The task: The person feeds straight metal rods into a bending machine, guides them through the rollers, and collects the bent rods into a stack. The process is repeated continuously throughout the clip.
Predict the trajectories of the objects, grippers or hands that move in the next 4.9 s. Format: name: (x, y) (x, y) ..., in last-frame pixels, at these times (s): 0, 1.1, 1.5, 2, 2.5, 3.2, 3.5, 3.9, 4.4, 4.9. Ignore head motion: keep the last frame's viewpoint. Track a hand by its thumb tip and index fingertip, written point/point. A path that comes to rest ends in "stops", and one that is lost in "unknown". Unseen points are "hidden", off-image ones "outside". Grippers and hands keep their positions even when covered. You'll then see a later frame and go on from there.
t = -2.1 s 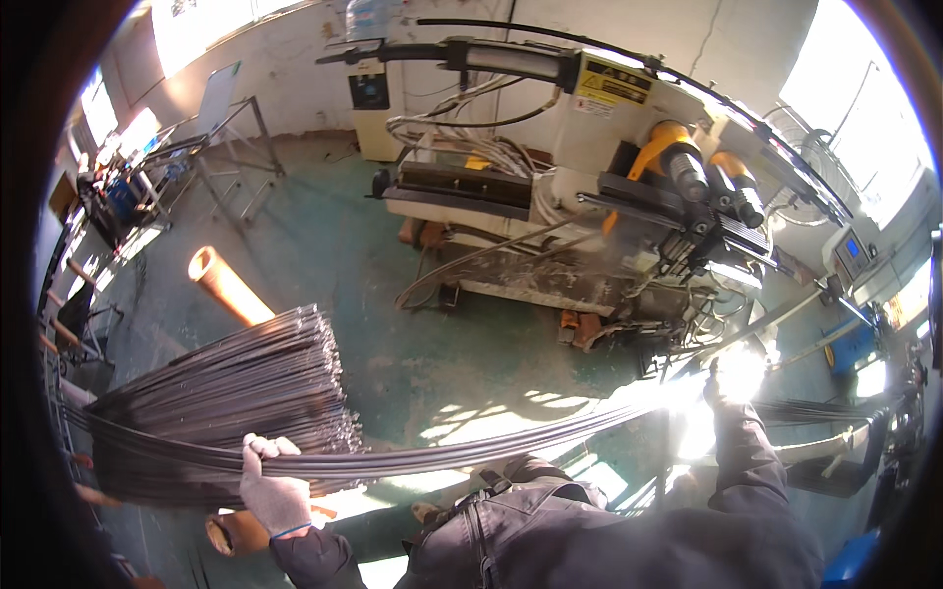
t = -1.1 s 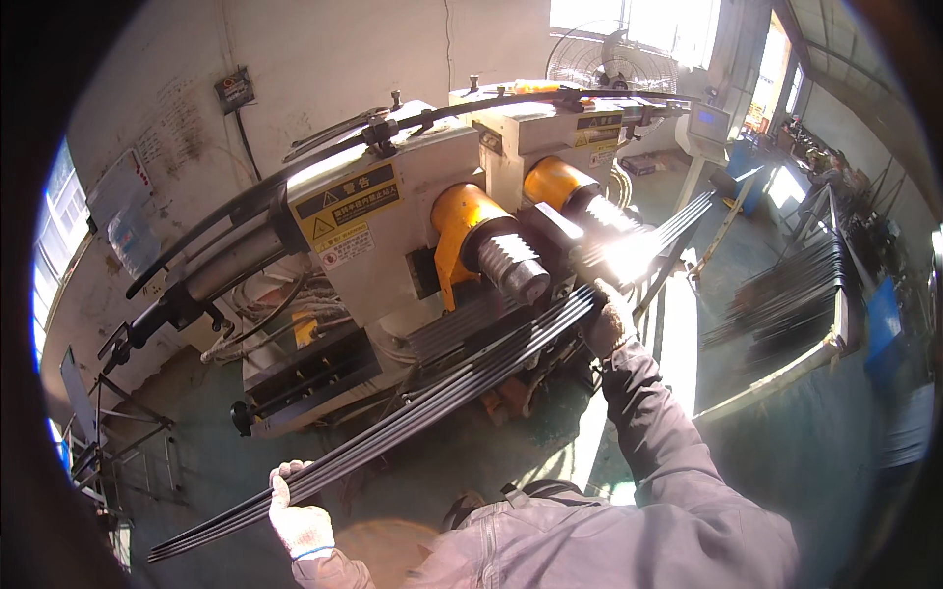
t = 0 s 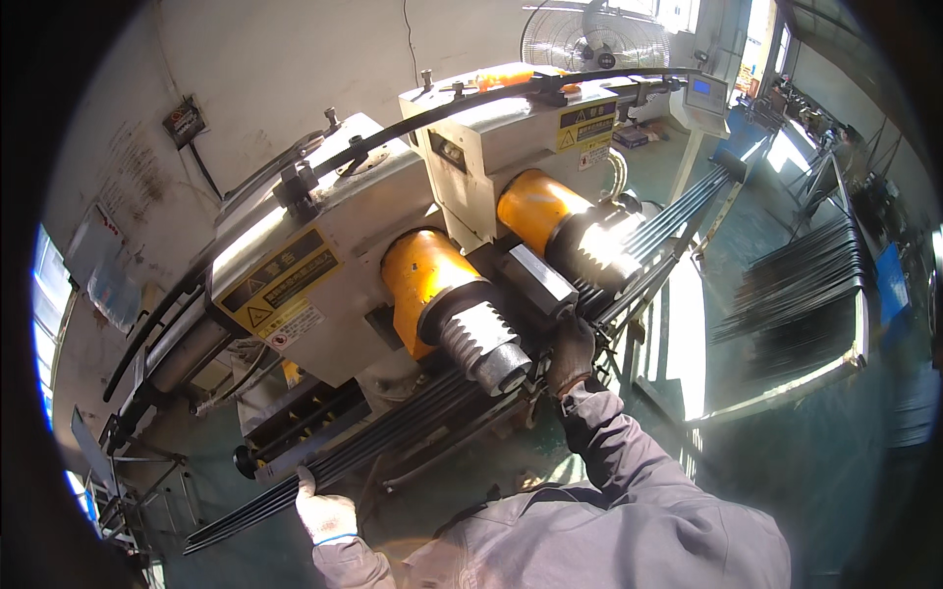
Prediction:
bundle of dark metal rods: (508, 361) (402, 428) (386, 439) (481, 395) (515, 431) (476, 385) (531, 343) (527, 331) (541, 335) (542, 340)
left hand: (300, 468)/(311, 460) (219, 525)/(225, 511) (191, 538)/(197, 525) (190, 545)/(196, 533) (378, 522)/(371, 512) (363, 502)/(358, 490) (274, 514)/(284, 499) (246, 498)/(255, 483) (139, 385)/(138, 363) (273, 181)/(268, 176)
right hand: (568, 305)/(553, 317) (600, 434)/(603, 439) (593, 479)/(591, 486) (559, 472)/(561, 477) (569, 427)/(574, 432) (578, 405)/(577, 409) (590, 327)/(575, 321) (573, 298)/(558, 307) (565, 278)/(551, 278) (554, 303)/(550, 273)

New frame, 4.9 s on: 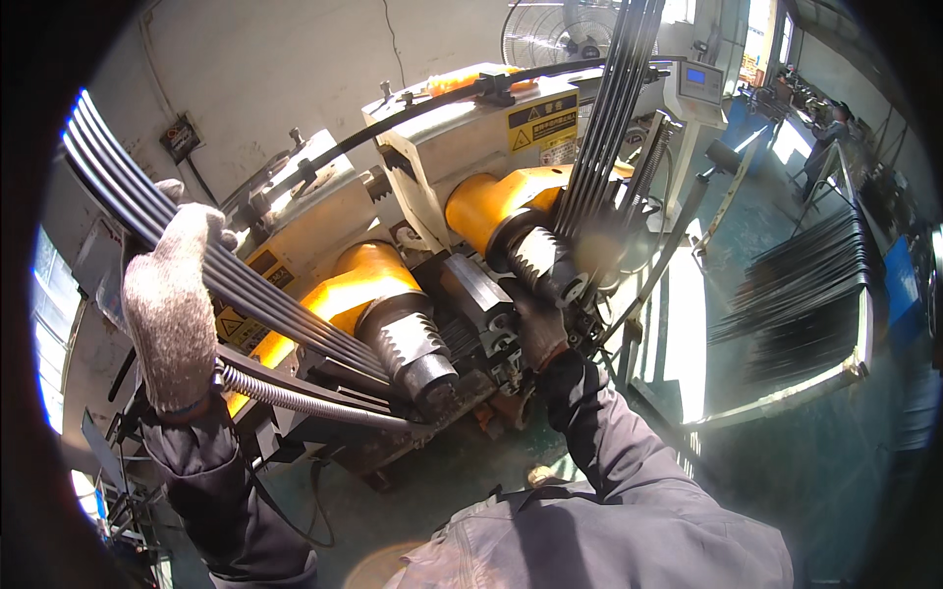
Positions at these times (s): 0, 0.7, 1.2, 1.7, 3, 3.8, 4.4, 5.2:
bundle of dark metal rods: (471, 350) (473, 347) (476, 332) (475, 332) (472, 338) (513, 459) hidden hidden
left hand: (205, 225)/(206, 218) (260, 205)/(257, 185) (248, 202)/(260, 197) (236, 194)/(248, 193) (244, 237)/(243, 215) (263, 565)/(212, 510) unknown
right hand: (511, 309)/(504, 279) (508, 300)/(501, 278) (506, 289)/(500, 281) (506, 287)/(498, 280) (507, 316)/(496, 304) (564, 357)/(546, 351) outside unknown

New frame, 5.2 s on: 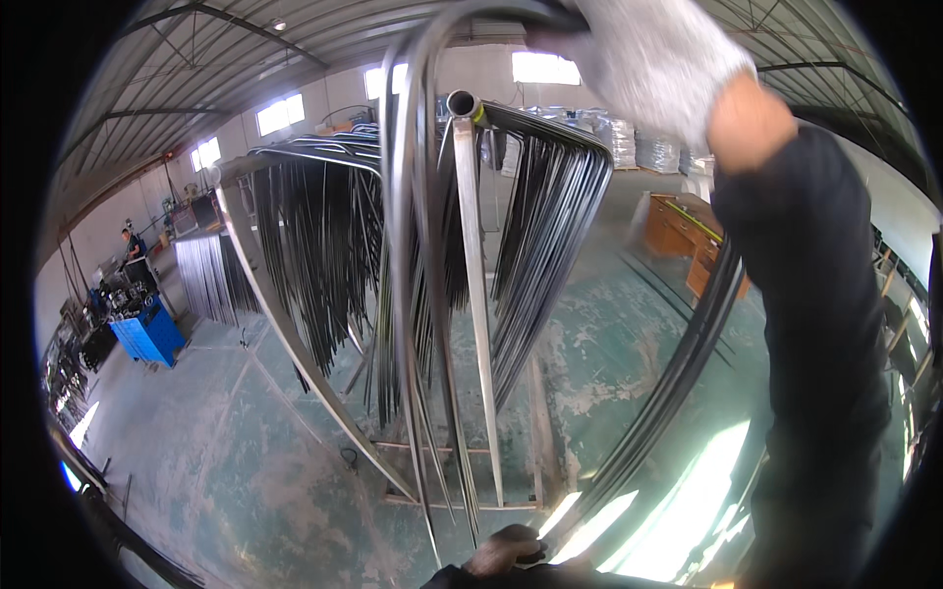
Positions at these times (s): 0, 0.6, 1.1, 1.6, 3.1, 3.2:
bundle of dark metal rods: (508, 18) (478, 109) (488, 108) (486, 117) hidden hidden
left hand: (538, 547)/(541, 538) (462, 401)/(459, 387) (515, 364)/(512, 354) (520, 367)/(512, 352) outside outside
right hand: (564, 61)/(554, 32) (513, 129)/(506, 104) (510, 133)/(509, 115) (518, 155)/(525, 140) outside outside

